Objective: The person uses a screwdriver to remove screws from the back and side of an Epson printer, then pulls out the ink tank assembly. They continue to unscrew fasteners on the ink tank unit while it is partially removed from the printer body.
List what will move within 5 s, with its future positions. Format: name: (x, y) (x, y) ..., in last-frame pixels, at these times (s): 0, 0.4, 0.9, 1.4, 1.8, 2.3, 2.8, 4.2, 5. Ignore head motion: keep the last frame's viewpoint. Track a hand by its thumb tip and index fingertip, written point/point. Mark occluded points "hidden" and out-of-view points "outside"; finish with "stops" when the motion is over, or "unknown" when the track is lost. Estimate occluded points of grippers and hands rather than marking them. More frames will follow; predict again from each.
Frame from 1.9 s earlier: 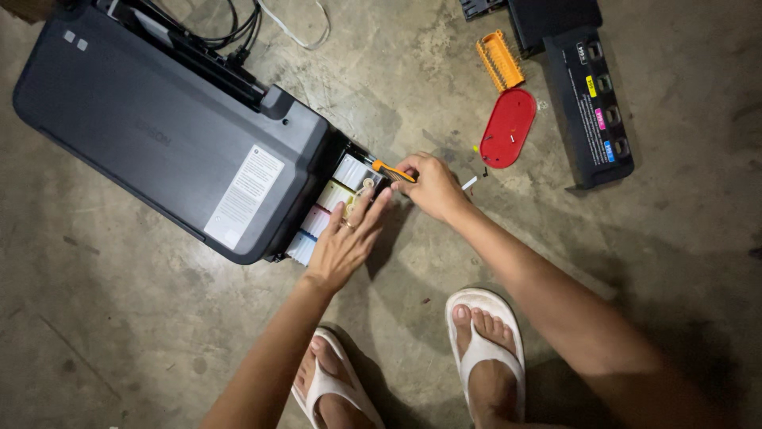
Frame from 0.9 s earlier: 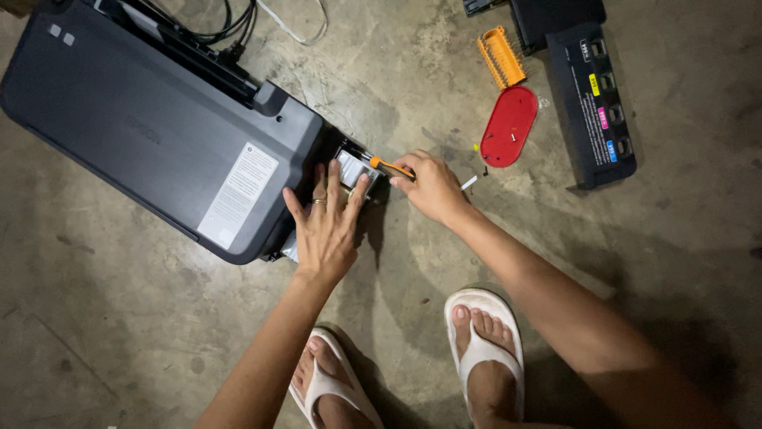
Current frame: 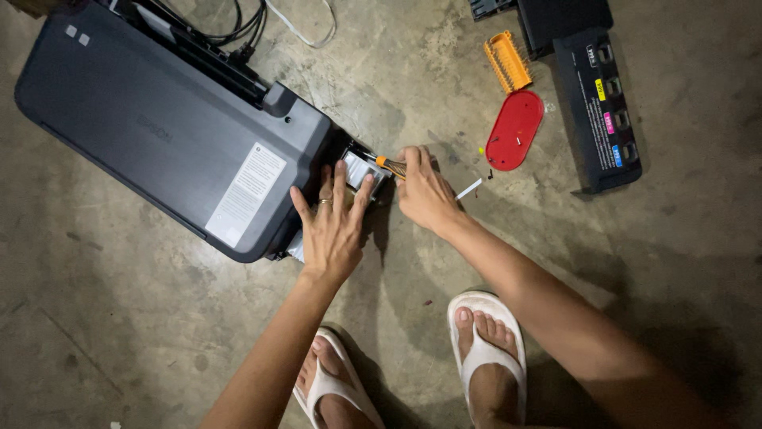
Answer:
right hand: (401, 182)/(404, 158) (400, 177)/(404, 162) (400, 171)/(403, 163) (400, 178)/(406, 157) (399, 179)/(408, 167) (400, 170)/(404, 168) (403, 167)/(405, 176) (399, 175)/(402, 160) (406, 166)/(406, 179)

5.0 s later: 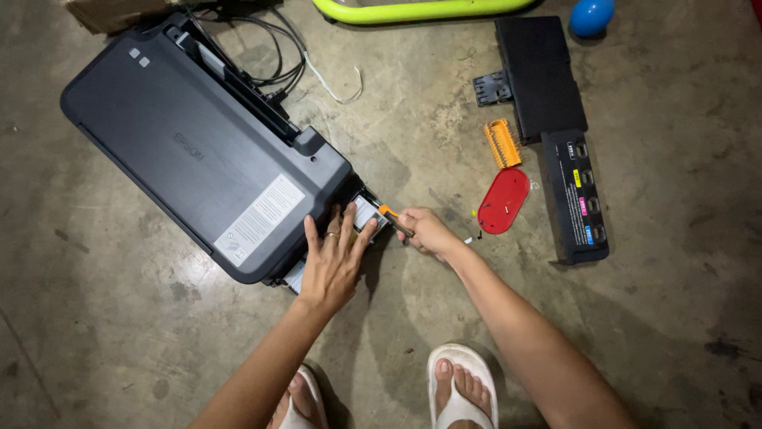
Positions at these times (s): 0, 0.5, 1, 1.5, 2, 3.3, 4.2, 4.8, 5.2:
orange and black screwdriver: (394, 219) (395, 215) (393, 214) (394, 218) (392, 215) (395, 214) (395, 215) (508, 223) (514, 214)
left hand: (351, 266)/(374, 218) (354, 263)/(375, 216) (352, 262)/(375, 217) (353, 269)/(376, 218) (352, 266)/(377, 218) (354, 266)/(378, 217) (354, 266)/(379, 217) (364, 259)/(379, 216) (263, 295)/(240, 296)
right hand: (401, 216)/(399, 228) (399, 227)/(401, 210) (398, 228)/(405, 217) (406, 219)/(403, 213) (399, 222)/(404, 212) (401, 229)/(407, 214) (406, 215)/(407, 214) (493, 227)/(503, 214) (508, 213)/(517, 207)

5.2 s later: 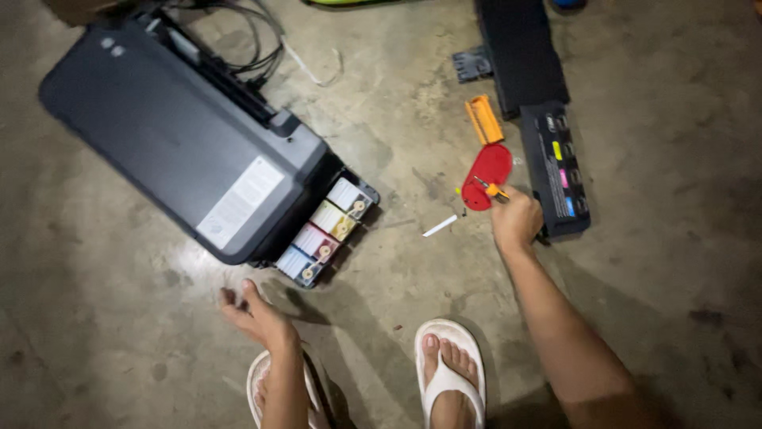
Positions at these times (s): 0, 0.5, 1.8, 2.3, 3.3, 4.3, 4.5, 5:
orange and black screwdriver: (497, 193) (496, 192) (319, 273) (309, 298) (306, 293) (296, 287) stops
left hand: (247, 280)/(223, 282) (244, 264)/(221, 266) (308, 265)/(319, 264) (289, 266)/(299, 260) (289, 262)/(299, 260) (296, 256)/(303, 257) (294, 258)/(300, 260) (290, 260)/(297, 259)
right hand: (491, 192)/(499, 187) (491, 191)/(502, 183) (310, 279)/(312, 266) (305, 307)/(313, 291) (305, 299)/(308, 293) (296, 290)/(285, 261) stops

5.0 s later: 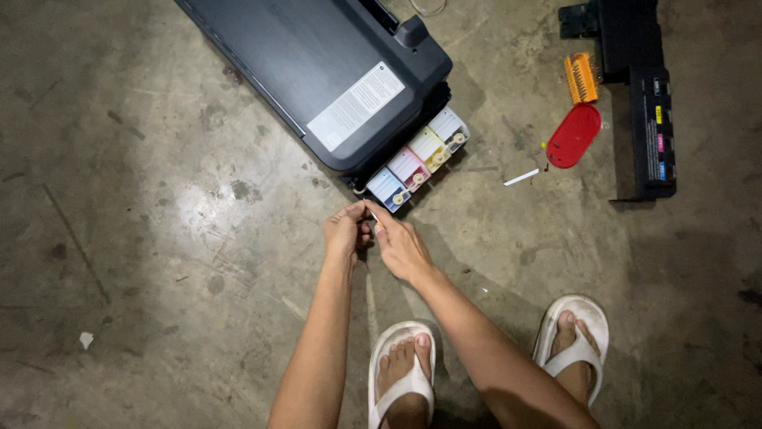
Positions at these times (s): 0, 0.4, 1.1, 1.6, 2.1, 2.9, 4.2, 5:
orange and black screwdriver: (377, 222) (389, 224) (414, 227) (429, 206) (419, 198) (389, 205) (376, 193) (378, 191)
dark gray Epson printer: (317, 50) (317, 50) (317, 50) (317, 50) (319, 44) (328, 39) (331, 41) (332, 44)
four-color ink tank assembly: (418, 160) (418, 160) (418, 160) (421, 158) (421, 149) (428, 134) stops
left hand: (359, 203)/(365, 204) (352, 203)/(344, 181) (354, 191)/(327, 180) (353, 198)/(351, 185) (335, 173)/(346, 181) (358, 174)/(357, 162) stops
right hand: (378, 226)/(368, 199) (388, 228)/(376, 201) (411, 222)/(405, 195) (442, 187)/(449, 165) (427, 176)/(437, 148) (389, 206)/(377, 177) (376, 195)/(369, 172) (376, 196)/(374, 172)

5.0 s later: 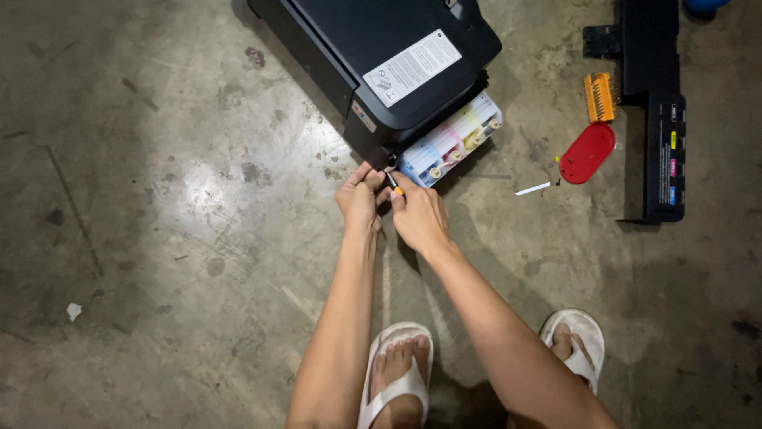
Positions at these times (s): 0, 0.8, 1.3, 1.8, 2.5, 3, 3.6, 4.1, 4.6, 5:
orange and black screwdriver: (398, 191) (397, 193) (401, 197) (408, 198) (429, 207) (586, 251) (573, 230) (413, 212) stops
dark gray Epson printer: (371, 42) (370, 40) (368, 43) (370, 45) (361, 48) (350, 50) (335, 45) (356, 45) (353, 46) (358, 57)
four-color ink tank assembly: (451, 139) (449, 138) (449, 141) (448, 142) (445, 149) (437, 158) (433, 160) (444, 151) stops
left hand: (379, 173)/(376, 161) (378, 170)/(374, 159) (377, 174)/(373, 162) (376, 176)/(374, 161) (373, 187)/(367, 166) (366, 187)/(371, 178) (370, 200)/(368, 178) (377, 196)/(369, 173) (371, 192)/(357, 168) (389, 205)/(393, 200)
right hand: (395, 194)/(395, 172) (399, 195)/(391, 170) (403, 195)/(392, 174) (403, 216)/(390, 180) (425, 214)/(428, 193) (572, 243)/(584, 243) (567, 224)/(578, 223) (391, 206)/(391, 205) (400, 210)/(410, 208) (393, 208)/(405, 205)

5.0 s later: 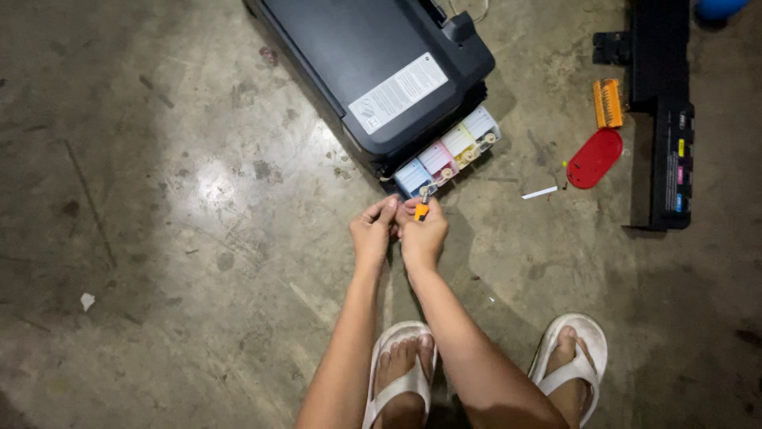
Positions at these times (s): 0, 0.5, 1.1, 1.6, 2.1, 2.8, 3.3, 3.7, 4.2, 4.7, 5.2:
orange and black screwdriver: (421, 211) (435, 220) (447, 203) (446, 203) (453, 203) (447, 211) (446, 213) (442, 219) (417, 218) stops
dark gray Epson printer: (367, 57) (375, 59) (378, 63) (379, 64) (384, 62) (376, 62) (380, 61) (374, 65) (380, 64) (379, 60) (378, 58)
left hand: (394, 203)/(398, 198) (384, 202)/(387, 196) (383, 194)/(386, 189) (375, 197)/(378, 189) (383, 196)/(387, 190) (376, 191)/(378, 184) (383, 193)/(385, 187) (373, 180)/(373, 175) (391, 186)/(393, 184) stops
right hand: (397, 206)/(409, 203) (419, 209)/(420, 210) (426, 186)/(439, 185) (424, 188)/(439, 187) (433, 187)/(453, 185) (432, 194)/(441, 186) (432, 195)/(440, 186) (429, 202)/(431, 193) (413, 219)/(411, 203) (403, 221)/(405, 189) (404, 221)/(405, 187)

